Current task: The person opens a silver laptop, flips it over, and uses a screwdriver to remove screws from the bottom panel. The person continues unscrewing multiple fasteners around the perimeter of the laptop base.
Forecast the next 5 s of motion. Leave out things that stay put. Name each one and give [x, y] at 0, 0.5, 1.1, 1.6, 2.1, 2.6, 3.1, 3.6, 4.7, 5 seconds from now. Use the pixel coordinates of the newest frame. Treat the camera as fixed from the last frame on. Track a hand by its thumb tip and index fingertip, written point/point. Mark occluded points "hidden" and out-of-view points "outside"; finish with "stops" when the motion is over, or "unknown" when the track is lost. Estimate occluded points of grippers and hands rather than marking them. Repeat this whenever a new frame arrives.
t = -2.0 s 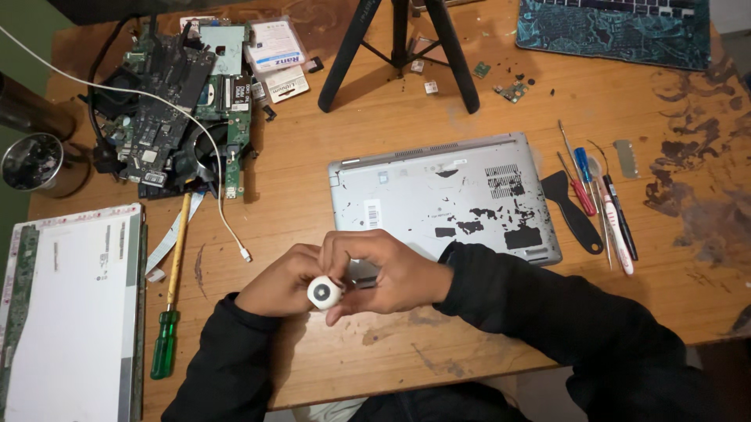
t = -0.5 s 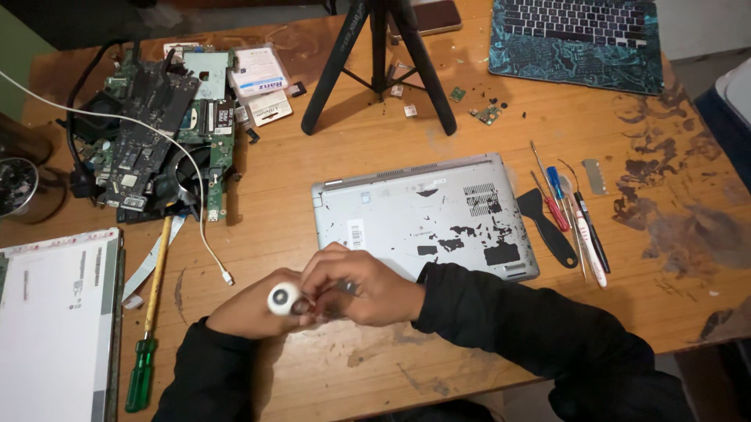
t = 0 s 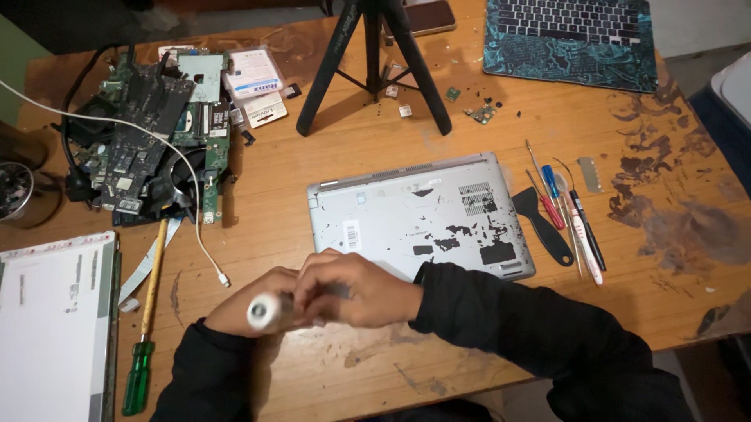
screwdriver with stars-and-stripes handle: [277, 312] [292, 272] [298, 293] [302, 277] [317, 247] [510, 203] [639, 215] [629, 240] [660, 261] [638, 247]
left hand: [316, 324]/[319, 315] [315, 312]/[315, 300] [323, 320]/[312, 307] [321, 315]/[309, 305] [331, 314]/[327, 292] [331, 298]/[330, 292] [333, 292]/[333, 284] [351, 289]/[353, 281] [564, 285]/[575, 261] [563, 271]/[568, 256]
right hand: [311, 323]/[301, 308] [315, 299]/[309, 289] [321, 316]/[308, 297] [325, 294]/[314, 287] [320, 286]/[311, 291] [481, 240]/[478, 238] [590, 236]/[591, 230] [579, 252]/[583, 241] [608, 246]/[627, 247] [610, 252]/[623, 249]

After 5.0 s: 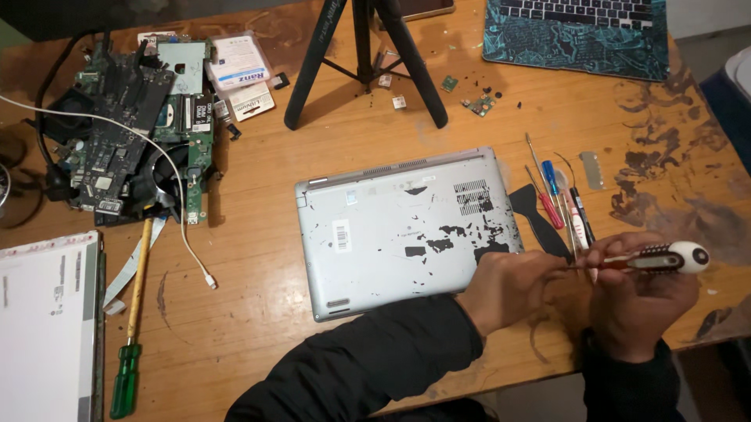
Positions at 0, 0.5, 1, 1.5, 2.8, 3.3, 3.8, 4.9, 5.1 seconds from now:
screwdriver with stars-and-stripes handle: [634, 260] [618, 248] [626, 240] [594, 257] [566, 233] [569, 233] [568, 234] [600, 234] [588, 261]
silver laptop: [407, 232] [407, 232] [407, 232] [404, 234] [377, 240] stops
left hand: [553, 279]/[560, 264] [564, 272]/[554, 264] [537, 278]/[555, 265] [504, 265]/[519, 245] [507, 275]/[511, 263] [510, 277]/[508, 265] [511, 282]/[512, 268] [520, 281]/[523, 269] [519, 286]/[514, 270]
right hand: [603, 264]/[618, 261] [617, 260]/[593, 246] [584, 256]/[588, 247] [563, 263]/[562, 259] [535, 258]/[532, 247] [528, 261]/[529, 251] [523, 265]/[531, 252] [560, 263]/[556, 244] [539, 271]/[543, 263]

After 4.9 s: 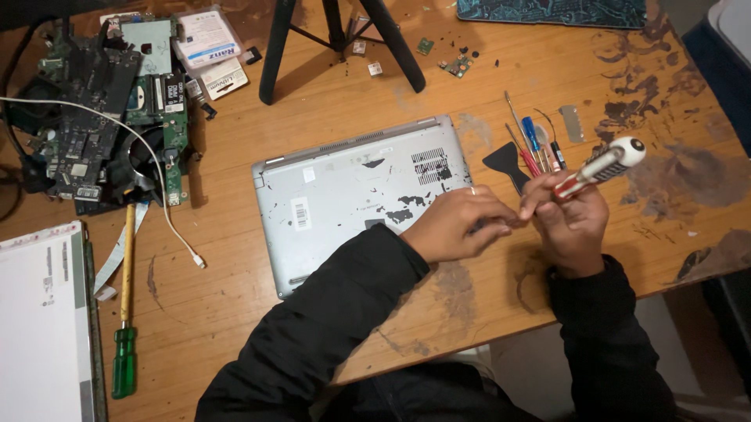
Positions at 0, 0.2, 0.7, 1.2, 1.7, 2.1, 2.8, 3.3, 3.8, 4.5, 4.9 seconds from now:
screwdriver with stars-and-stripes handle: [584, 178] [573, 206] [568, 188] [499, 135] [375, 137] [372, 136] [377, 149] [377, 139] [368, 147] [357, 142] [356, 146]
left hand: [508, 233]/[511, 222] [508, 239]/[503, 224] [509, 238]/[499, 226] [444, 210]/[450, 197] [363, 198]/[366, 189] [365, 196]/[367, 186] [371, 200]/[365, 189] [371, 198]/[368, 187] [369, 195]/[369, 189] [369, 197]/[368, 178] [369, 197]/[367, 178]
right hand: [546, 210]/[542, 194] [526, 221]/[530, 213] [524, 215]/[522, 205] [467, 180]/[465, 169] [367, 172]/[368, 164] [369, 172]/[366, 161] [367, 175]/[377, 147] [384, 156]/[362, 148] [362, 180]/[368, 167] [356, 175]/[359, 167] [359, 174]/[351, 173]

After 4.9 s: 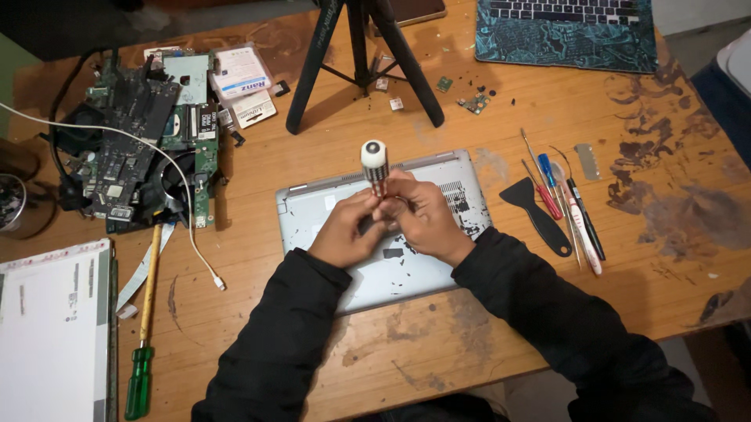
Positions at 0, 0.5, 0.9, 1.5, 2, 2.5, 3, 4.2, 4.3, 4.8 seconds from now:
left hand: [388, 224]/[386, 206] [394, 225]/[390, 211] [393, 227]/[381, 217] [381, 214]/[385, 206] [385, 220]/[377, 218] [385, 220]/[377, 215] [386, 220]/[371, 219] [387, 223]/[387, 209] [387, 221]/[388, 213] [389, 225]/[383, 216]
right hand: [379, 202]/[371, 201] [380, 201]/[380, 203] [378, 213]/[381, 200] [381, 205]/[373, 202] [383, 202]/[378, 195] [382, 205]/[380, 188] [382, 204]/[378, 196] stops

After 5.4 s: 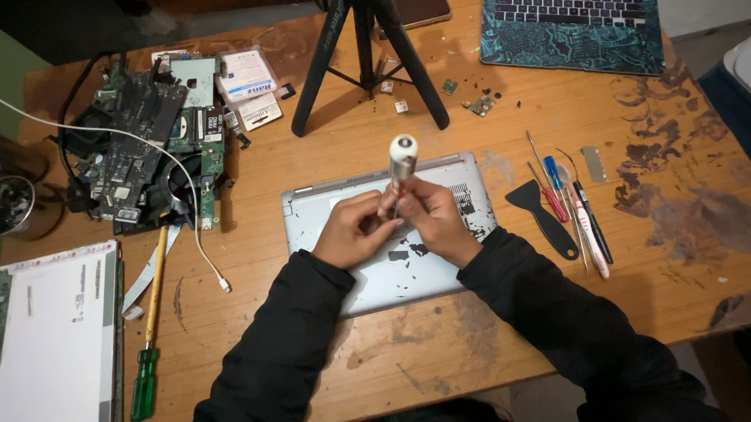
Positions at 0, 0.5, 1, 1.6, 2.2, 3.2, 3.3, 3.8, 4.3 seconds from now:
screwdriver with stars-and-stripes handle: [399, 175] [401, 180] [400, 177] [409, 174] [406, 177] [416, 178] [419, 170] [567, 118] [571, 139]
right hand: [400, 201]/[387, 202] [396, 205]/[390, 205] [395, 207]/[393, 194] [408, 196]/[401, 181] [402, 208]/[395, 193] [407, 203]/[406, 194] [407, 196]/[407, 188] [546, 148]/[529, 149] [554, 169]/[538, 168]

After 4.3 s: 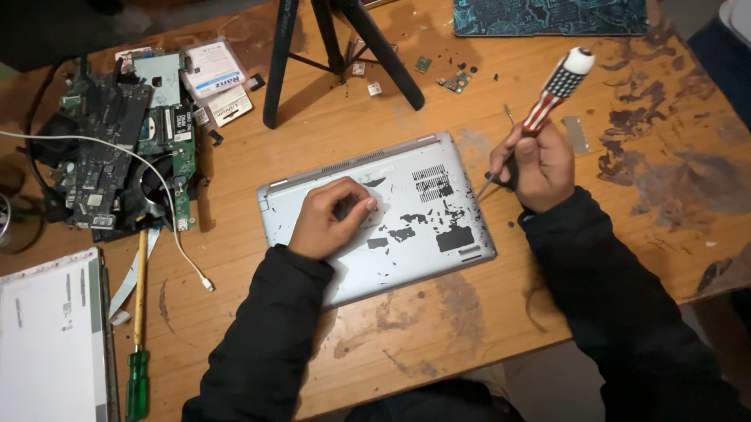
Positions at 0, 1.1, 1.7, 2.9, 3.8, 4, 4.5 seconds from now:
screwdriver with stars-and-stripes handle: [542, 111] [519, 137] [518, 150] [506, 150] [517, 152] [516, 145] [525, 151]
left hand: [372, 203]/[365, 203] [486, 192]/[485, 180] [486, 192]/[479, 185] [488, 195]/[479, 189] [492, 195]/[485, 186] stops
right hand: [526, 144]/[512, 144] [503, 161]/[496, 172] [517, 169]/[493, 162] [492, 174]/[482, 167] [496, 175]/[493, 155] [502, 183]/[496, 171] [493, 183]/[497, 175]

